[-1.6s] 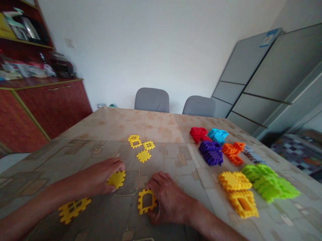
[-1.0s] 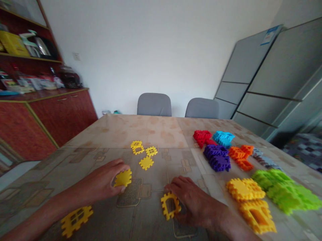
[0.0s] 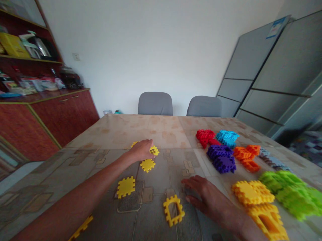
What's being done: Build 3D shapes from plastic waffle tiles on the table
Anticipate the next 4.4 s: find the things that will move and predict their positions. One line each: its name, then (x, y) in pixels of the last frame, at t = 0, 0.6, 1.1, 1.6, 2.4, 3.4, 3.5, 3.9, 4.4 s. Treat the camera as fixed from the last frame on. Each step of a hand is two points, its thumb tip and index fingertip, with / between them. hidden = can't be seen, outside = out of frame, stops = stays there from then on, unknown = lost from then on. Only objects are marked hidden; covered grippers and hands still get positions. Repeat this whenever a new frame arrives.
yellow tile with arched opening: (174, 210) (174, 210) (174, 210) (174, 210) (178, 214) stops
yellow four-pane window tile: (153, 151) (132, 141) (137, 142) (138, 144) (140, 185) (140, 222) stops
yellow four-pane window tile: (134, 144) (134, 144) (134, 144) (138, 146) (139, 191) hidden hidden hidden hidden
left hand: (156, 153)/(155, 148) (134, 144)/(134, 138) (138, 144)/(137, 139) (141, 147)/(143, 142) (137, 196)/(150, 175) outside/(152, 201) outside/(152, 202) (101, 212)/(117, 184) (82, 236)/(103, 200)
right hand: (189, 199)/(181, 186) (186, 202)/(178, 191) (186, 204)/(177, 193) (178, 232)/(169, 191) (185, 231)/(174, 210) outside/(171, 207) outside/(171, 207) outside/(170, 202) (189, 215)/(179, 189)

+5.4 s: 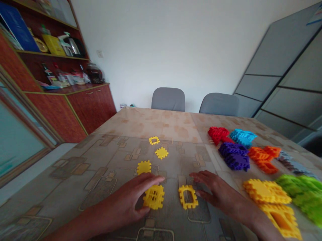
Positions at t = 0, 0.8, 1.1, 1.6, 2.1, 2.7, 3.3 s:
yellow tile with arched opening: (154, 141) (154, 141) (154, 141) (154, 141) (158, 140) (163, 140) (189, 195)
left hand: (143, 206)/(163, 179) (141, 210)/(158, 178) (144, 208)/(159, 179) (143, 175)/(151, 161) unknown
right hand: (197, 191)/(190, 177) (197, 192)/(189, 180) (197, 192)/(189, 180) (197, 186)/(189, 181) (200, 182)/(193, 174) (198, 184)/(192, 178) (211, 175)/(203, 165)

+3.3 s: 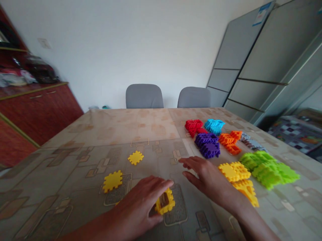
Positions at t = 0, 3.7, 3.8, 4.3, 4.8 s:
yellow four-pane window tile: (125, 213) (125, 213) (125, 213) (131, 212) (173, 193)
yellow tile with arched opening: (164, 199) (247, 194) stops
right hand: (185, 171)/(178, 163) (230, 189)/(233, 171) (217, 189)/(215, 172) (184, 196)/(178, 189) (179, 188)/(174, 183)

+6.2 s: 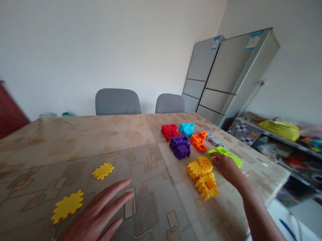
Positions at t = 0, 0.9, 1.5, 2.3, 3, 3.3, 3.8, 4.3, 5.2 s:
solid yellow tile: (68, 206) (68, 206) (68, 206) (68, 206) (88, 172) (103, 168) (164, 166) (201, 165) (203, 166)
solid yellow tile: (103, 171) (103, 171) (103, 171) (103, 171) (103, 171) (106, 171) (165, 171) hidden hidden
left hand: (117, 217)/(131, 195) (116, 213)/(130, 193) (110, 203)/(123, 184) (53, 192)/(73, 171) (90, 178)/(96, 155) (103, 174)/(105, 155) (161, 174)/(163, 147) (198, 174)/(197, 149) (186, 179)/(191, 159)
right hand: (212, 159)/(207, 158) (201, 152)/(197, 157) (209, 162)/(201, 154) (209, 169)/(200, 154) (146, 213)/(134, 208) (150, 218)/(139, 213) (205, 170)/(202, 163) (240, 162)/(238, 158) (219, 158)/(215, 156)

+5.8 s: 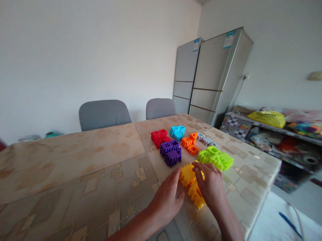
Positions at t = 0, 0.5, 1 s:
left hand: (178, 195)/(182, 169) (181, 197)/(190, 172) (181, 196)/(189, 173)
right hand: (197, 167)/(190, 164) (204, 166)/(197, 163) (207, 165)/(199, 160)

